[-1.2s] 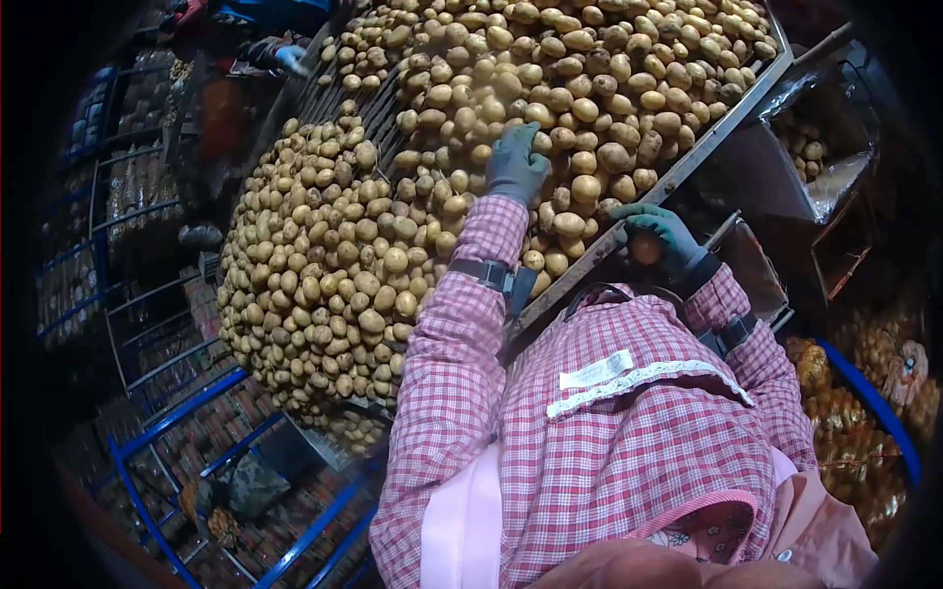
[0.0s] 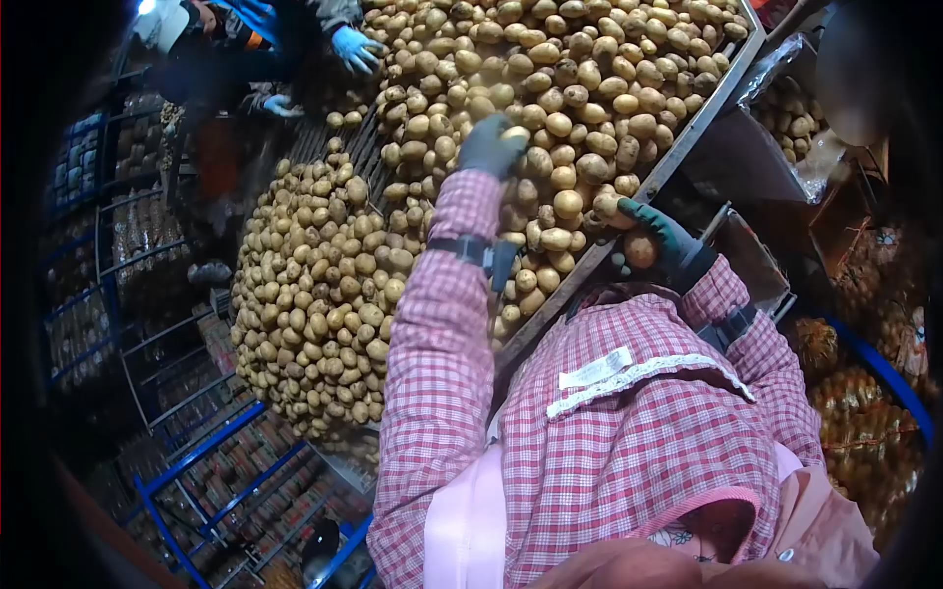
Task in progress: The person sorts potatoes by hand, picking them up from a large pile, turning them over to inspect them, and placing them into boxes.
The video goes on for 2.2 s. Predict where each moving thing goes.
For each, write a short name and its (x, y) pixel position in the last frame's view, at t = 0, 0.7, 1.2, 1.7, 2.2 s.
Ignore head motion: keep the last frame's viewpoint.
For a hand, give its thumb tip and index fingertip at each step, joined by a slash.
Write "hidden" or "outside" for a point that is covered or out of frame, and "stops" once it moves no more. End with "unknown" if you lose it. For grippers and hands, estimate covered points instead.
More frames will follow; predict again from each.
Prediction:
reddish-brown potato: (639, 252) (777, 197) hidden hidden hidden
pale yellow potato: (514, 138) (496, 179) (500, 181) (404, 280) hidden
tan potato: (622, 216) (780, 157) hidden hidden hidden
oval yellow-brown potato: hidden hidden hidden (530, 220) (480, 235)
left hand: (523, 139)/(510, 125) (480, 177)/(498, 174) (486, 180)/(505, 174) (416, 277)/(412, 271) (467, 256)/(430, 233)
right hand: (625, 203)/(598, 217) (789, 157)/(769, 148) (685, 129)/(664, 114) (521, 203)/(510, 200) (474, 220)/(472, 231)

